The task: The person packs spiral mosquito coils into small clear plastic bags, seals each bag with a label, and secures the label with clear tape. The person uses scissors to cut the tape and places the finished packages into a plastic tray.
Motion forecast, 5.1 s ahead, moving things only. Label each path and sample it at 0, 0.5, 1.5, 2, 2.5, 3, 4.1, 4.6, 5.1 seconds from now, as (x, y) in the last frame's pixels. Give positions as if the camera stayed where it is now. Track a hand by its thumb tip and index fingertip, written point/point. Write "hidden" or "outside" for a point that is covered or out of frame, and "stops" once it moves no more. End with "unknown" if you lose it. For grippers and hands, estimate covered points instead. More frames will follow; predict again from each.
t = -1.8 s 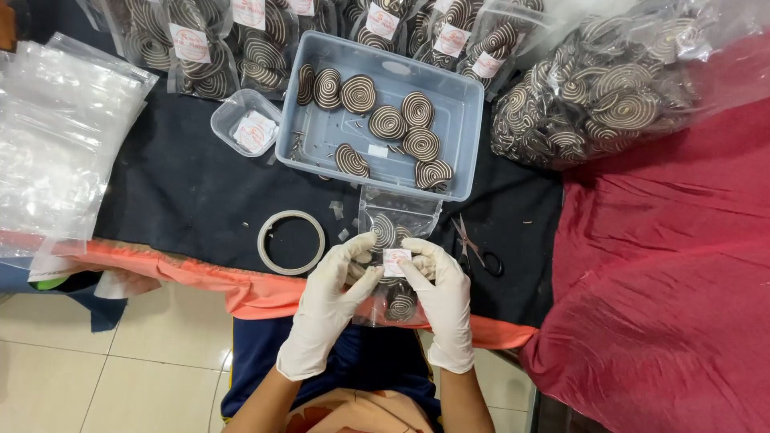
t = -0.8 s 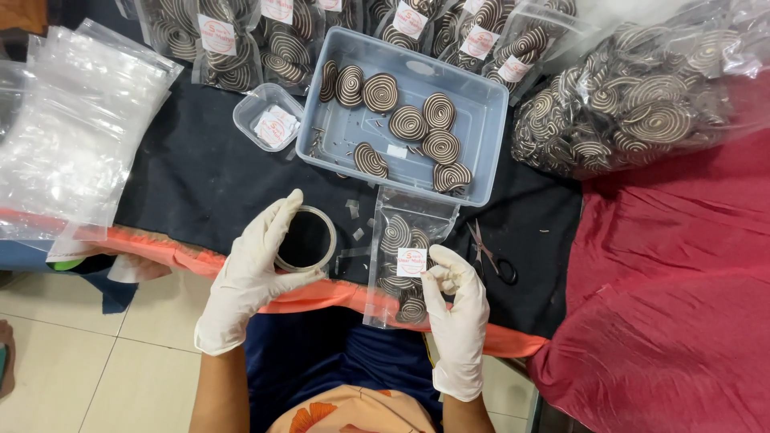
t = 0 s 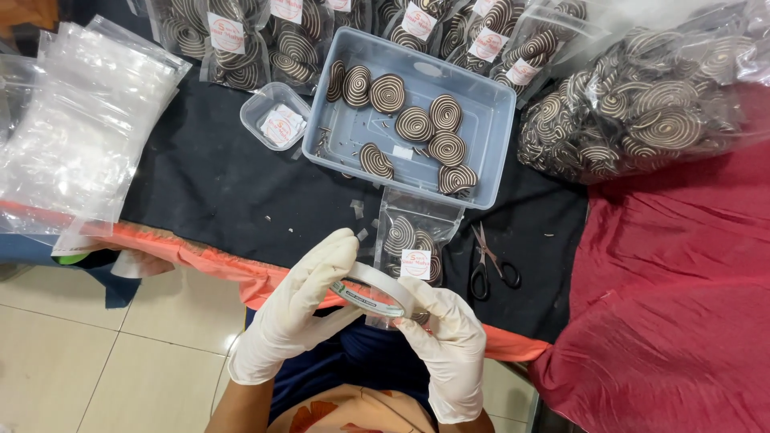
roll of clear tape: (369, 290) (379, 292) (380, 333) (352, 333) (350, 291) (356, 278) (361, 271) (386, 275) (416, 280)
left hand: (363, 297)/(343, 265) (386, 317)/(359, 261) (360, 386)/(405, 265) (317, 375)/(383, 268) (295, 287)/(371, 241) (304, 262)/(356, 243) (322, 245)/(363, 237) (337, 246)/(409, 243) (376, 306)/(395, 302)
right hand: (397, 316)/(414, 282) (396, 321)/(416, 284) (417, 326)/(393, 293) (385, 330)/(362, 306) (391, 317)/(379, 309) (393, 305)/(382, 289) (394, 291)/(383, 284) (421, 284)/(404, 271) (437, 274)/(418, 255)

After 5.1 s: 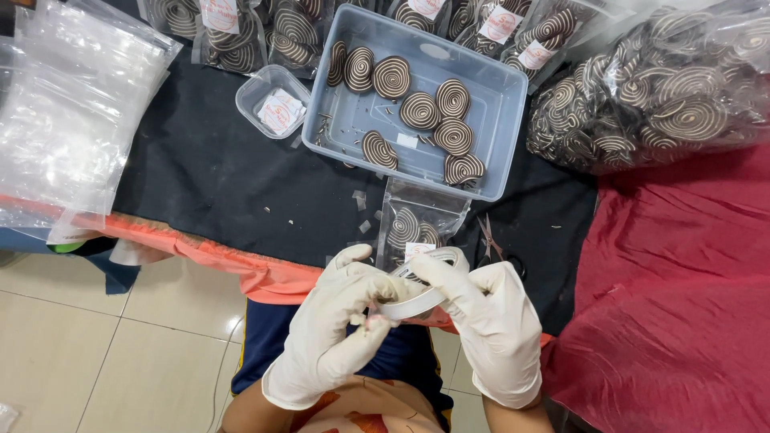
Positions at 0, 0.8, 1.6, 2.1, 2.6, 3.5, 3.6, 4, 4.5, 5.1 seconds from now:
roll of clear tape: (422, 283) (429, 278) (432, 280) (435, 279) (437, 284) (433, 290) (434, 287) (408, 271) (395, 274) (380, 280)
left hand: (381, 315)/(400, 307) (402, 298)/(384, 331) (404, 296)/(379, 324) (414, 302)/(393, 324) (415, 300)/(386, 328) (393, 300)/(375, 329) (404, 300)/(371, 324) (414, 329)/(430, 305) (416, 335)/(421, 301) (418, 338)/(419, 307)
right hand: (444, 275)/(425, 256) (448, 265)/(407, 261) (432, 276)/(406, 260) (433, 288)/(414, 263) (429, 294)/(417, 270) (427, 296)/(416, 274) (430, 294)/(421, 273) (446, 298)/(438, 286) (433, 318)/(425, 301) (453, 294)/(445, 295)

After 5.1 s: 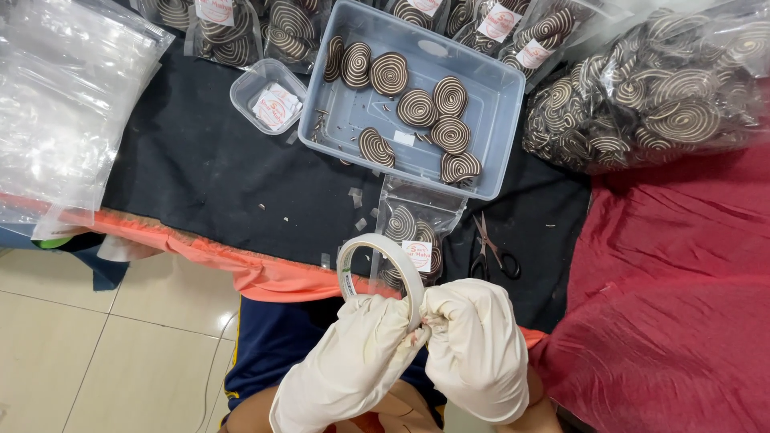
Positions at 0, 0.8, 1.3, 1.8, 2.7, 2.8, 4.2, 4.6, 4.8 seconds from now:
roll of clear tape: (379, 279) (404, 282) (389, 286) (393, 292) (394, 288) (396, 284) (389, 301) stops
left hand: (417, 337)/(418, 306) (381, 322)/(411, 303) (387, 290)/(372, 294) (372, 296)/(372, 292) (423, 327)/(413, 259) (432, 290)/(416, 245) (403, 275)/(413, 265) (395, 268)/(414, 265) (390, 267)/(412, 265)
right hand: (453, 293)/(445, 294) (427, 300)/(421, 287) (389, 297)/(428, 317) (406, 305)/(423, 317) (404, 274)/(374, 270) (402, 269)/(386, 270) (398, 248)/(382, 223) (414, 280)/(394, 240) (416, 282)/(396, 239)

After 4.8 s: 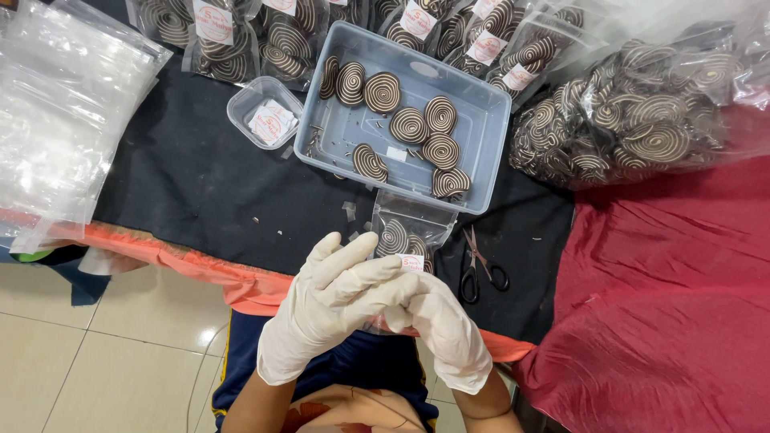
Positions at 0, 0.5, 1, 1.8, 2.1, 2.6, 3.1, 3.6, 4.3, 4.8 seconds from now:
roll of clear tape: (385, 309) (374, 287) (380, 287) (400, 315) (396, 324) (393, 346) (396, 346) (386, 344) (383, 327) (369, 326)
black-handled scissors: (479, 262) (479, 262) (479, 262) hidden hidden hidden hidden (483, 268) (538, 279) (447, 329)
left hand: (387, 279)/(409, 278) (396, 279)/(395, 245) (392, 282)/(398, 246) (403, 363)/(425, 272) (407, 367)/(416, 273) (402, 377)/(432, 253) (406, 365)/(434, 280) (388, 359)/(427, 271) (388, 352)/(427, 262) (376, 358)/(425, 270)
right hand: (413, 293)/(394, 252) (404, 292)/(407, 279) (436, 286)/(409, 286) (452, 263)/(447, 262) (455, 256)/(452, 256) (442, 243)/(439, 236) (430, 240)/(426, 227) (476, 291)/(486, 274) (516, 294)/(517, 276) (447, 353)/(450, 326)

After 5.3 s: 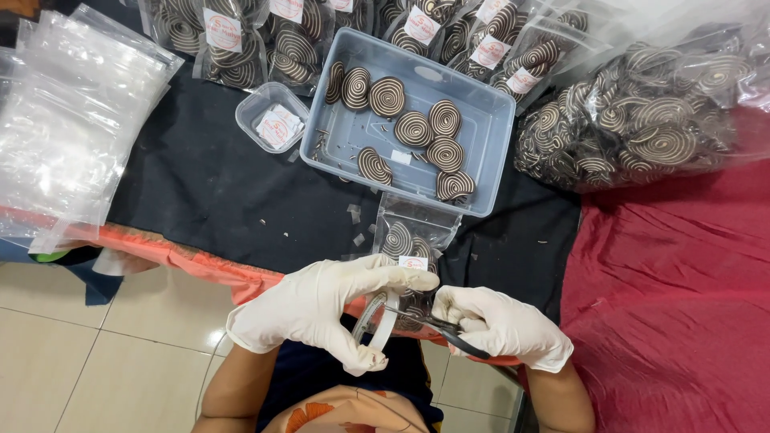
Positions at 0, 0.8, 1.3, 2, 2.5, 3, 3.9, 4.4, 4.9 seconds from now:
roll of clear tape: (374, 330) (368, 322) (355, 320) (310, 217) (316, 213) stops
black-handled scissors: (438, 326) (432, 331) (463, 312) (503, 301) (470, 303) (510, 269) (517, 266) stops
cut piece of clear tape: hidden hidden (405, 269) (358, 220) (408, 253) (388, 252) (416, 287) (424, 282) (432, 273)
left hand: (374, 356)/(434, 284) (373, 348)/(422, 274) (367, 340)/(413, 257) (348, 242)/(358, 203) (408, 248)/(404, 243) (397, 271)/(384, 232) (388, 280)/(416, 287) (424, 265)/(409, 235) (421, 316)/(417, 236)
right hand: (447, 341)/(440, 329) (437, 359)/(425, 343) (491, 337)/(450, 333) (514, 320)/(472, 320) (499, 322)/(461, 330) (505, 293)/(513, 281) (412, 324)/(430, 253) (442, 289)/(466, 255) (443, 284)/(464, 253)

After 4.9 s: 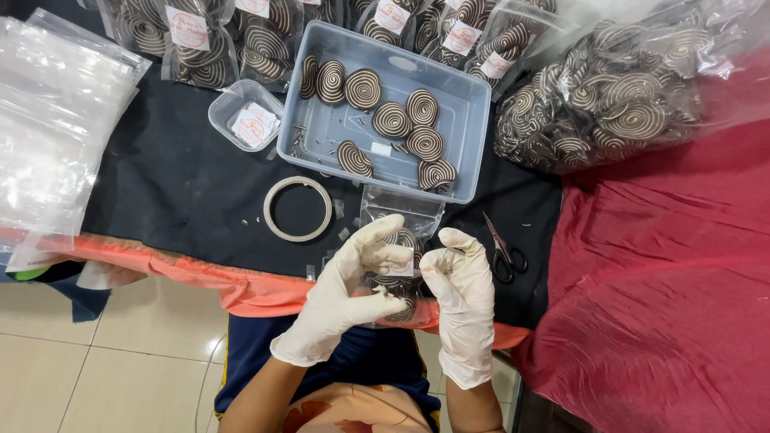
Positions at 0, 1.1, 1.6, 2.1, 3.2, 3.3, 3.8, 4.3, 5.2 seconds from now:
cut piece of clear tape: (415, 259) (399, 261) (400, 260) (396, 258) (403, 260) (404, 260) (400, 260) stops
left hand: (403, 301)/(396, 222) (349, 252)/(346, 221) (349, 253)/(344, 221) (389, 290)/(391, 261) (395, 297)/(400, 257) (398, 297)/(400, 257) (393, 298)/(394, 258) (392, 300)/(392, 257) (392, 304)/(385, 256)
right hand: (426, 269)/(446, 237) (401, 265)/(420, 248) (406, 260)/(425, 247) (398, 259)/(420, 244) (406, 288)/(408, 273) (405, 288)/(406, 269) (405, 286)/(404, 272) (404, 288)/(402, 273) (400, 290)/(397, 274)

